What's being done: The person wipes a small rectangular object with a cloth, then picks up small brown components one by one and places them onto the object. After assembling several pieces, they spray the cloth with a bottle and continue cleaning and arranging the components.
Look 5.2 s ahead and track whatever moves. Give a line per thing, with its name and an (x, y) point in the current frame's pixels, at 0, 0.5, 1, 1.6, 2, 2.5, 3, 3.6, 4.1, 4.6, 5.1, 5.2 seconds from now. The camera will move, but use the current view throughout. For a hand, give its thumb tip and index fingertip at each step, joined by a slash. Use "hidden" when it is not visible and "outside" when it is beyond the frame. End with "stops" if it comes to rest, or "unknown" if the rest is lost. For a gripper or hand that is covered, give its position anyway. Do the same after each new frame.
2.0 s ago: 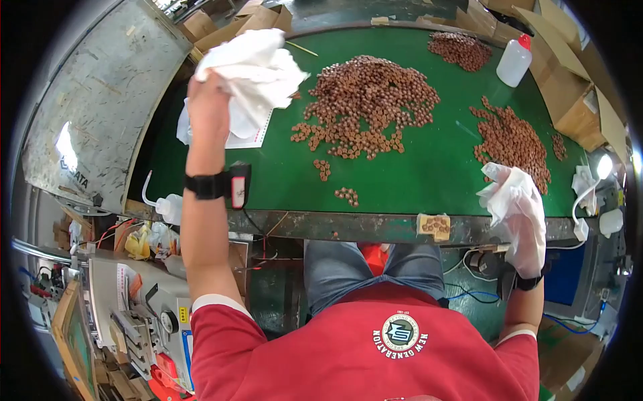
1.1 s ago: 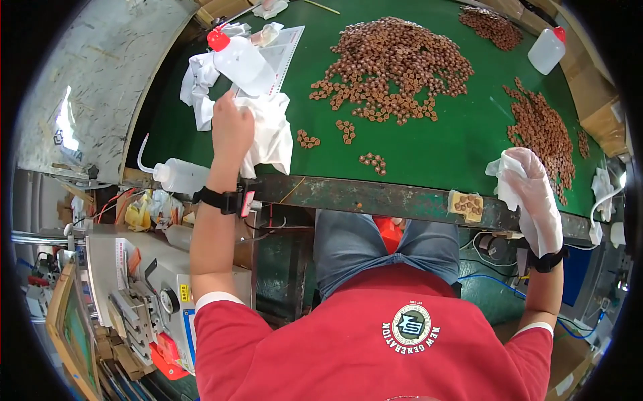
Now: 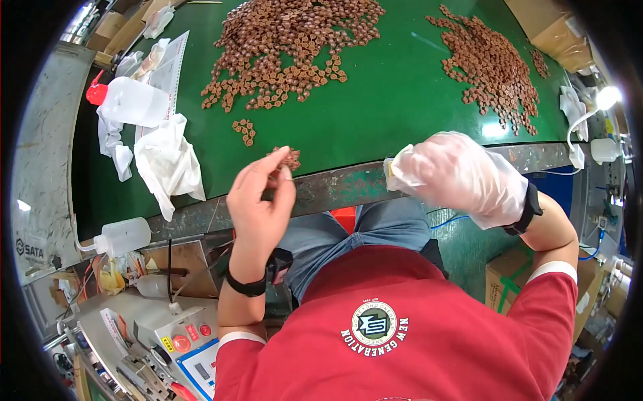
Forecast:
small white wiping cloth: (400, 172) (377, 176) (384, 170) (379, 136) (397, 138) (403, 125) (383, 120) (411, 118) (415, 134) (397, 144) (414, 155) (418, 156)
brown button cluster piece: (288, 159) (303, 157) (302, 157) (305, 154) (323, 141) (331, 133) stops
left hand: (283, 172)/(283, 148) (298, 169)/(301, 145) (296, 169)/(299, 147) (298, 168)/(302, 146) (318, 157)/(318, 130) (320, 155)/(321, 128) (318, 155)/(320, 130) (318, 152)/(317, 126) (389, 161)/(394, 134) (382, 152)/(366, 128) (395, 148)/(379, 121) (399, 150)/(384, 122)
right hand: (413, 181)/(405, 171) (403, 187)/(401, 180) (400, 181)/(396, 171) (397, 148)/(402, 140) (407, 149)/(413, 141) (413, 143)/(413, 137) (396, 123)/(396, 118) (401, 124)/(392, 107) (439, 128)/(425, 108) (424, 127)/(414, 106) (423, 160)/(420, 128) (427, 157)/(426, 126)

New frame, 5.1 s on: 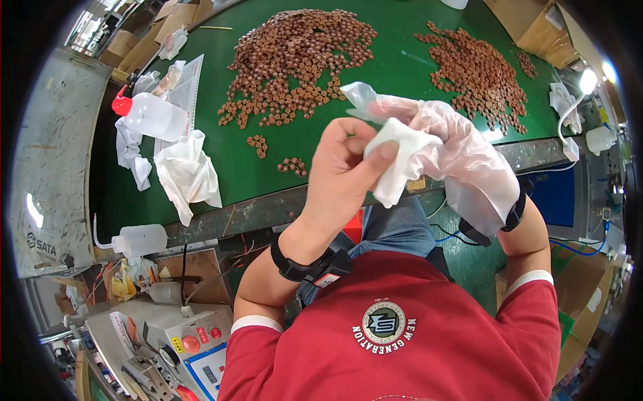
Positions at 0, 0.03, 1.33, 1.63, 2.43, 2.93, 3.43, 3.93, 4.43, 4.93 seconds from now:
small white wiping cloth: (401, 155) (405, 156) (375, 194) (388, 185) (426, 167) (384, 154) (395, 139) (422, 135) (515, 128) (522, 134)
left hand: (386, 152)/(372, 131) (390, 153)/(376, 131) (326, 165)/(312, 144) (328, 166)/(319, 145) (326, 165)/(315, 147) (326, 165)/(315, 148) (325, 164)/(317, 148) (381, 173)/(379, 153) (398, 184)/(398, 168) (423, 78)/(416, 57)
right hand: (407, 156)/(403, 131) (410, 153)/(407, 129) (401, 197)/(407, 189) (412, 192)/(416, 184) (429, 176)/(428, 172) (391, 165)/(395, 158) (395, 141)/(408, 137) (420, 129)/(422, 121) (523, 110)/(513, 102) (531, 122)/(519, 106)

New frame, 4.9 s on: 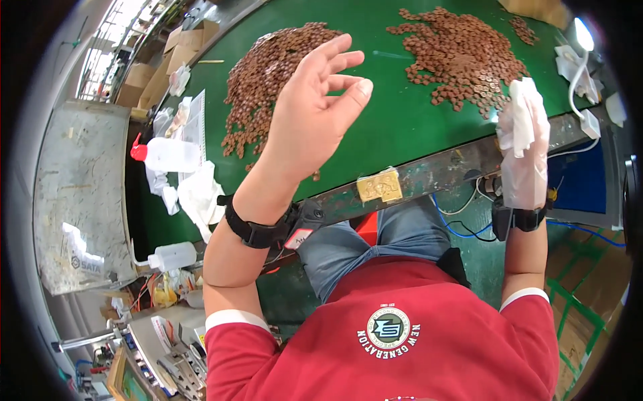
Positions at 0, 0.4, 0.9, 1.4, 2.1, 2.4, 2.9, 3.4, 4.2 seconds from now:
small white wiping cloth: (520, 116) (523, 115) (523, 116) (520, 116) (520, 116) (471, 132) (387, 190) (387, 188) (368, 185)
brown button cluster piece: (314, 164) (314, 164) (320, 173) (376, 180) (389, 184) (378, 187) stops
left hand: (366, 86)/(361, 63) (315, 172)/(305, 150) (319, 176)/(317, 162) (377, 191)/(378, 172) (376, 224)/(383, 187) (341, 200)/(334, 171) (321, 190)/(315, 171) stops
right hand: (526, 100)/(513, 82) (530, 100)/(518, 82) (532, 114)/(522, 84) (529, 119)/(522, 90) (525, 108)/(517, 91) (482, 91)/(466, 89) (402, 194)/(395, 185) (402, 198)/(401, 189) (380, 186)/(381, 177)

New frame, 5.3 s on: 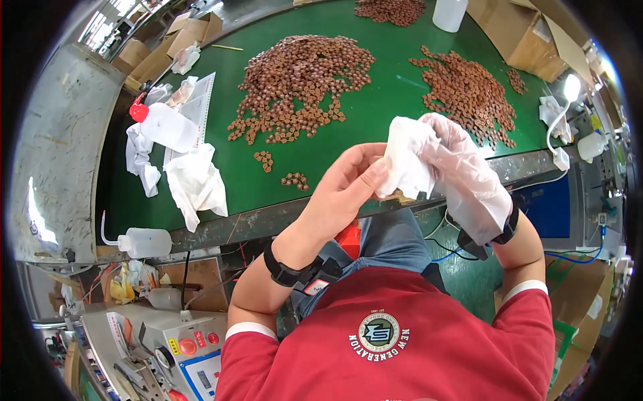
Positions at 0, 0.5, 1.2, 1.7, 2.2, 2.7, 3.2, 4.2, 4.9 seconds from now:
small white wiping cloth: (407, 157) (394, 157) (393, 159) (426, 166) (398, 194) (374, 202) (385, 198) (405, 192) (406, 194)
left hand: (383, 166)/(389, 149) (391, 171)/(383, 163) (376, 147)/(381, 141) (342, 168)/(341, 156) (335, 174)/(333, 163) stops
right hand: (421, 146)/(410, 136) (409, 167)/(403, 150) (413, 158)/(404, 151) (421, 185)/(420, 167) (406, 198)/(405, 191) (401, 203)/(402, 198) (401, 206)/(399, 200) (411, 200)/(409, 191) (414, 204)/(415, 199)

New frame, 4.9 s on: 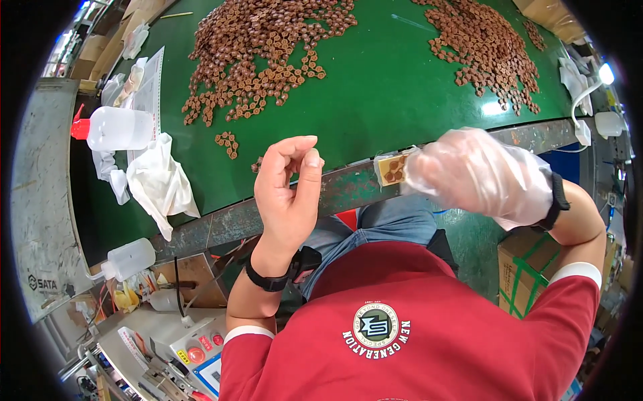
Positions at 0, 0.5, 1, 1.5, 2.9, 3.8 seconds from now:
small white wiping cloth: (415, 175) (414, 173) (396, 174) (441, 136) (374, 142) (398, 155)
right hand: (426, 188)/(428, 183) (424, 184)/(426, 180) (410, 181)/(411, 173) (432, 148)/(431, 140) (376, 154)/(389, 142) (400, 163)/(414, 158)

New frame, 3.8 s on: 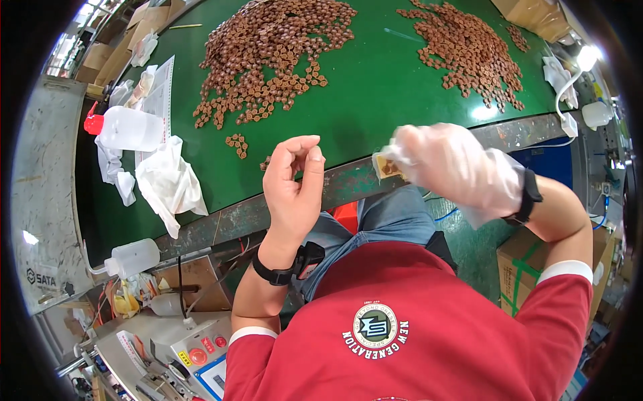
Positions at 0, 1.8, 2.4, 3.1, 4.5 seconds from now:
small white wiping cloth: (394, 152) (506, 122) (504, 118) (390, 136) (363, 145)
brown button cluster piece: (390, 167) (399, 163) (407, 163) (393, 167) hidden
left hand: (316, 151)/(314, 139) (388, 181)/(391, 153) (388, 193)/(397, 159) (352, 172)/(356, 158) (347, 166)/(349, 154)
right hand: (396, 160)/(408, 154) (527, 103)/(503, 89) (524, 109)/(507, 90) (396, 137)/(401, 126) (372, 145)/(382, 135)

